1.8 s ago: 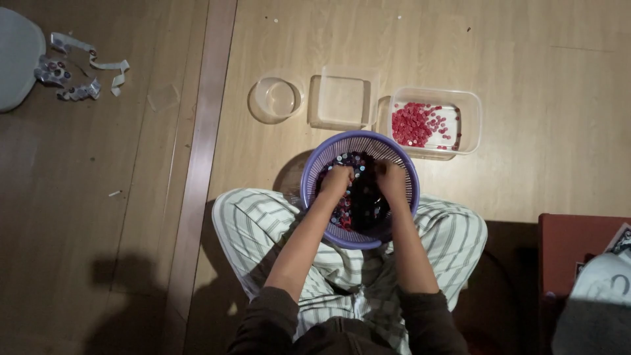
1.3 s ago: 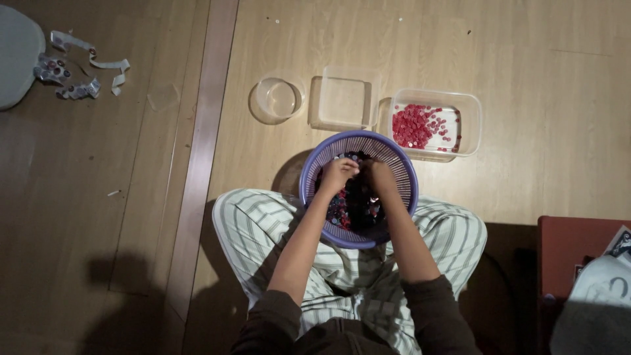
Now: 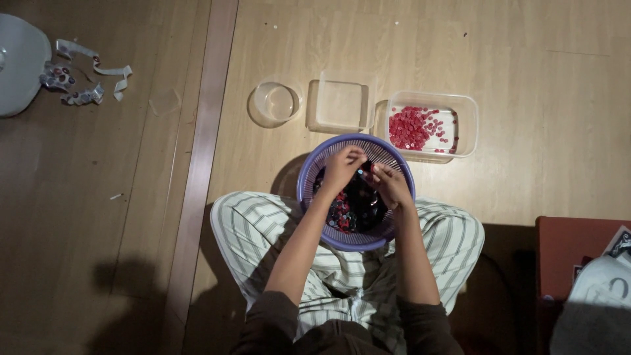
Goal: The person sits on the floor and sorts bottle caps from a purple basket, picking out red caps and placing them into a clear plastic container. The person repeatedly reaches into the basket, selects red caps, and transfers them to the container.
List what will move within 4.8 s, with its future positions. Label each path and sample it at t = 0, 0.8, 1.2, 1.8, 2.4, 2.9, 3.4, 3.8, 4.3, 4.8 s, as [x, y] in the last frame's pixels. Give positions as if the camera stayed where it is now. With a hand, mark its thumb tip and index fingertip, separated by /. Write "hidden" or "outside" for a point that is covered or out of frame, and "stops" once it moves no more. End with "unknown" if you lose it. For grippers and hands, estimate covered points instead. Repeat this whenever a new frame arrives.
left hand: [367, 157]/[365, 150] [352, 157]/[350, 152] [342, 184]/[344, 186] [342, 188]/[345, 191] [355, 169]/[359, 164] [355, 168]/[358, 161] [352, 170]/[353, 164] stops
right hand: [373, 165]/[371, 166] [404, 141]/[401, 142] [378, 152]/[376, 145] [351, 196]/[352, 193] [363, 171]/[362, 166] [364, 168]/[365, 164] [366, 166]/[366, 161] [368, 166]/[364, 161] [367, 166]/[363, 161] [394, 142]/[394, 142]

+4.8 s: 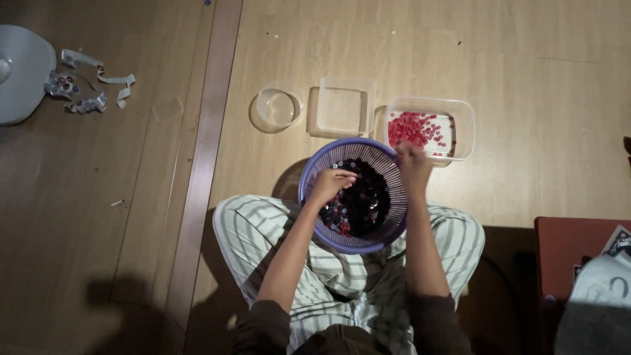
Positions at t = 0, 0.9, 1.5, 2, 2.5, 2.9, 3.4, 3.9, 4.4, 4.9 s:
left hand: [354, 178]/[356, 172] [395, 153]/[397, 137] [364, 189]/[366, 183] [349, 201]/[351, 192] [343, 202]/[345, 193] [344, 202]/[345, 193] [342, 188]/[343, 176] [339, 234]/[342, 202] [347, 214]/[343, 195] [338, 176]/[334, 170]
right hand: [394, 147]/[393, 147] [373, 184]/[373, 177] [414, 139]/[413, 136] [400, 130]/[400, 130] [396, 142]/[396, 139] [397, 142]/[400, 141] [361, 168]/[367, 168] [350, 222]/[348, 205] [342, 213]/[353, 195] [359, 185]/[366, 169]

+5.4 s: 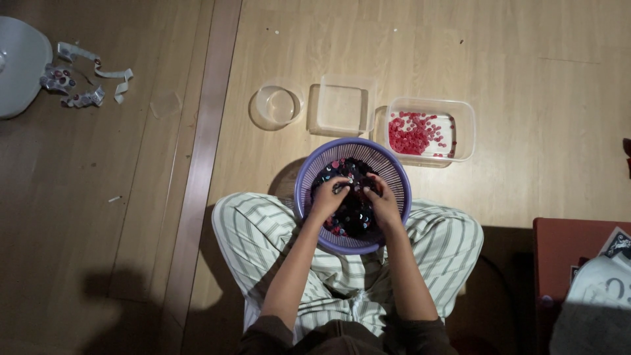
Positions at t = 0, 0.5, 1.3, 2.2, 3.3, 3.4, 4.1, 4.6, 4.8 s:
small red cap: hidden [354, 181] [356, 180] hidden [341, 179] [341, 180] [342, 179] hidden hidden
left hand: [349, 187]/[350, 179] [340, 182]/[347, 177] [352, 192]/[353, 183] [340, 188]/[340, 182] [342, 182]/[345, 174] [343, 182]/[345, 174] [344, 177]/[346, 173] [389, 156]/[393, 141] [353, 188]/[352, 180]
right hand: [363, 188]/[368, 173] [365, 188]/[369, 174] [375, 188]/[374, 174] [361, 179]/[356, 173] [356, 186]/[353, 176] [355, 187]/[353, 176] [359, 189]/[357, 181] [357, 191]/[359, 181] [355, 205]/[362, 189]

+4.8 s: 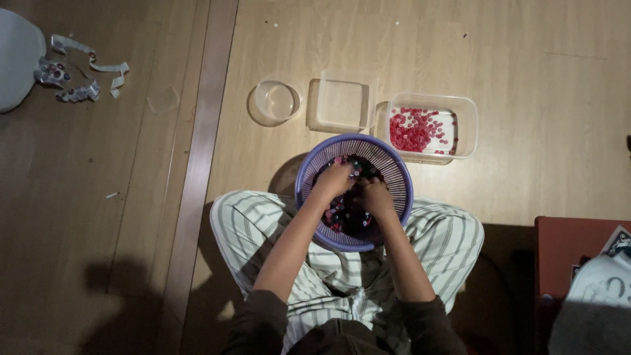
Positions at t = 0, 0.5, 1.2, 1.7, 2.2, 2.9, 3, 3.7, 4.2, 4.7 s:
left hand: [354, 182]/[352, 173] [343, 222]/[342, 201] [347, 167]/[347, 169] [341, 167]/[337, 166] [338, 169]/[337, 163] [350, 176]/[350, 167] [353, 180]/[351, 172] [348, 180]/[350, 175] [352, 174]/[353, 170] [356, 166]/[355, 163]
right hand: [356, 199]/[363, 183] [352, 227]/[356, 198] [357, 184]/[364, 169] [372, 166]/[370, 166] [372, 166]/[370, 167] [373, 166]/[370, 168] [374, 166]/[371, 167] [378, 161]/[371, 158] [373, 163]/[370, 157] [379, 159]/[384, 150]

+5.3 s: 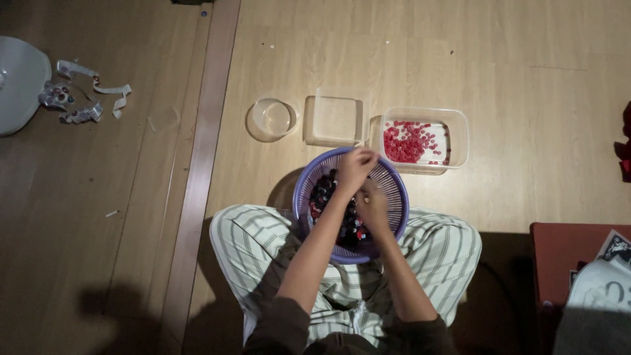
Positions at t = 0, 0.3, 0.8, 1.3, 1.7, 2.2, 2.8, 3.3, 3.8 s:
left hand: [381, 154]/[377, 153] [382, 160]/[385, 151] [339, 243]/[345, 219] [347, 199]/[340, 186] [340, 186]/[336, 178] [343, 185]/[345, 179] [346, 188]/[345, 175] [347, 188]/[341, 183] [347, 188]/[340, 183]
right hand: [358, 189]/[355, 183] [342, 202]/[344, 197] [348, 237]/[349, 227] [347, 208]/[350, 190] [348, 191]/[353, 178] [354, 182]/[353, 179] [346, 185]/[346, 179] [348, 184]/[350, 180] [350, 181]/[353, 179]

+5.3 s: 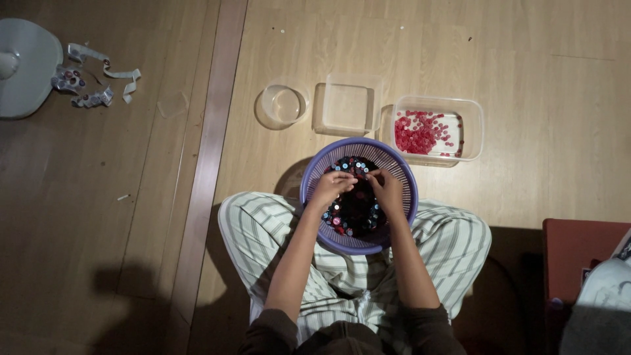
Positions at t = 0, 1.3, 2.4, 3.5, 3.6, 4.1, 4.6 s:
left hand: [356, 180]/[354, 175] [367, 171]/[369, 165] [347, 234]/[348, 218] [348, 174]/[351, 173] [347, 174]/[350, 174] [348, 179]/[353, 178] [352, 176]/[357, 178]
right hand: [367, 174]/[369, 173] [405, 165]/[407, 162] [344, 232]/[350, 219] [371, 183]/[369, 170] [369, 185]/[367, 171] [350, 193]/[356, 184] [350, 190]/[353, 179]

